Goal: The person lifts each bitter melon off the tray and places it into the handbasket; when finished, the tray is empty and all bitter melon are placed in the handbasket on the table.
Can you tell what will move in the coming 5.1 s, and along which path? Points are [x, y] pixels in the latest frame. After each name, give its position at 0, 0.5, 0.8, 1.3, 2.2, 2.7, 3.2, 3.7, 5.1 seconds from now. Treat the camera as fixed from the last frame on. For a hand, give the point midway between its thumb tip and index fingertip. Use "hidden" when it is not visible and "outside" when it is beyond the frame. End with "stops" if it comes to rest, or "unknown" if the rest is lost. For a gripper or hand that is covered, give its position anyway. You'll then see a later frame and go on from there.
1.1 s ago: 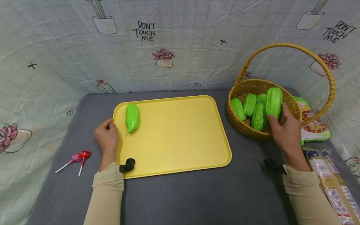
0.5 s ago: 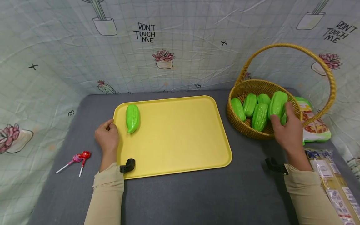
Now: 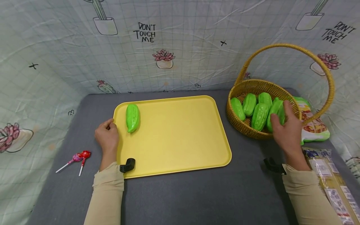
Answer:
right hand: [280, 106] [272, 106] [266, 105] [248, 102] [206, 101] [174, 105] [156, 110] [141, 115] [126, 120]

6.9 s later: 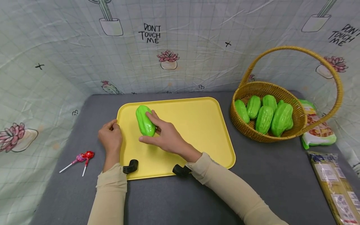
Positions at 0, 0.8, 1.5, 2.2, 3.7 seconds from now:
green bitter melon: [145, 121] [169, 117] [195, 110] [226, 107] [252, 105]
right hand: [142, 125] [166, 123] [193, 116] [224, 110] [252, 106]

